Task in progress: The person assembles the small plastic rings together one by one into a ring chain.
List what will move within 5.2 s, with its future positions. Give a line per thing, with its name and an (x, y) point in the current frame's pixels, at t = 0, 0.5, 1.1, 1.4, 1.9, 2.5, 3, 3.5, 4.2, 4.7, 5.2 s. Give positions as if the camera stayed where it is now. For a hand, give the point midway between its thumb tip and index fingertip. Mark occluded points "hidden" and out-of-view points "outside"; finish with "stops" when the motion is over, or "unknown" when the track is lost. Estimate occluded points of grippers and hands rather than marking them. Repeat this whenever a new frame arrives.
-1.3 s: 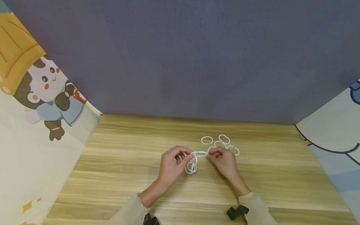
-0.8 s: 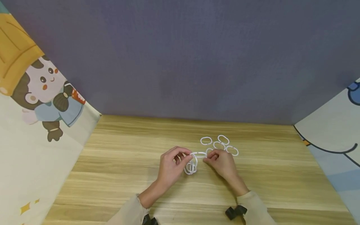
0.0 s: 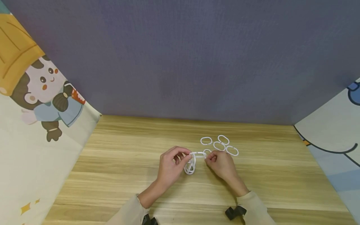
white plastic ring: (208, 154) (208, 153) (212, 149) (214, 148) (213, 147) (203, 152) (204, 152) (208, 155) (208, 156) (208, 157) (206, 160)
left hand: (193, 156) (193, 156) (192, 157) (192, 157) (192, 157) (194, 159) (192, 158) (192, 155) (193, 155) (198, 160) (200, 162)
right hand: (210, 162) (211, 160) (218, 155) (221, 154) (221, 155) (212, 159) (213, 159) (216, 155) (216, 153) (215, 154) (214, 157)

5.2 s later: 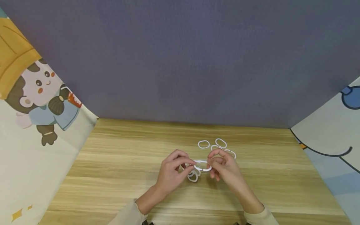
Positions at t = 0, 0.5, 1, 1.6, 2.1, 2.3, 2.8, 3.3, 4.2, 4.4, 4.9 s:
white plastic ring: (202, 166) (198, 161) stops
white plastic ring: (231, 154) (231, 154) (231, 154) (231, 154) (231, 154) (229, 154) (229, 155) (232, 152) (230, 149) (228, 150) (219, 157)
left hand: (196, 167) (193, 163) stops
right hand: (211, 163) (212, 159) (225, 154) (234, 150) (233, 157) (232, 160) (233, 161) (239, 156) (238, 152) (236, 154) (227, 160)

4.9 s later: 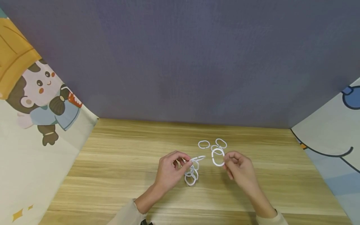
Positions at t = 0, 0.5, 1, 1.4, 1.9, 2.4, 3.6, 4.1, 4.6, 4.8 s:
white plastic ring: (218, 157) (212, 159) (206, 162) (208, 162) (208, 165) (208, 166) (203, 166) (199, 162) (201, 157) (203, 155)
right hand: (226, 161) (220, 163) (214, 166) (216, 165) (215, 165) (214, 163) (212, 166) (215, 160) (220, 144) (219, 140)

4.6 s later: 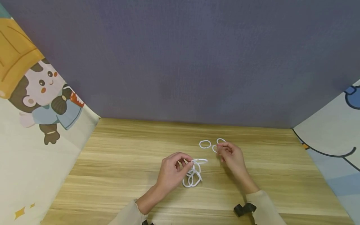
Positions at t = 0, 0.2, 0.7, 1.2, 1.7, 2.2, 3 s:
right hand: (220, 148) (220, 144) (215, 142) (211, 141) (212, 144) (212, 143) (216, 145)

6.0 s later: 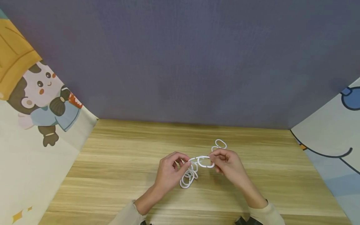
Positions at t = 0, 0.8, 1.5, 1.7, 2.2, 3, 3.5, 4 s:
white plastic ring: (206, 162) (205, 162) (204, 167) (204, 166) (200, 163) (199, 159) (198, 159) (197, 162)
left hand: (191, 164) (193, 165) (199, 168) (198, 168) (194, 164) (193, 163) (193, 162) (192, 165)
right hand: (212, 159) (211, 159) (209, 163) (208, 163) (214, 157) (224, 152) (223, 155) (222, 159)

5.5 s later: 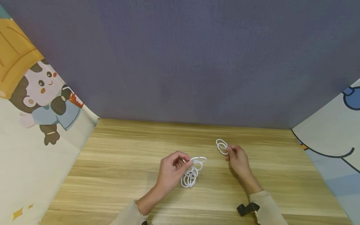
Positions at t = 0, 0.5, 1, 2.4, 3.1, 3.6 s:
white plastic ring: (223, 149) (220, 150) (218, 149) (207, 154) (206, 162) (204, 163)
right hand: (230, 150) (228, 148) (225, 148) (214, 153) (212, 158) (211, 159)

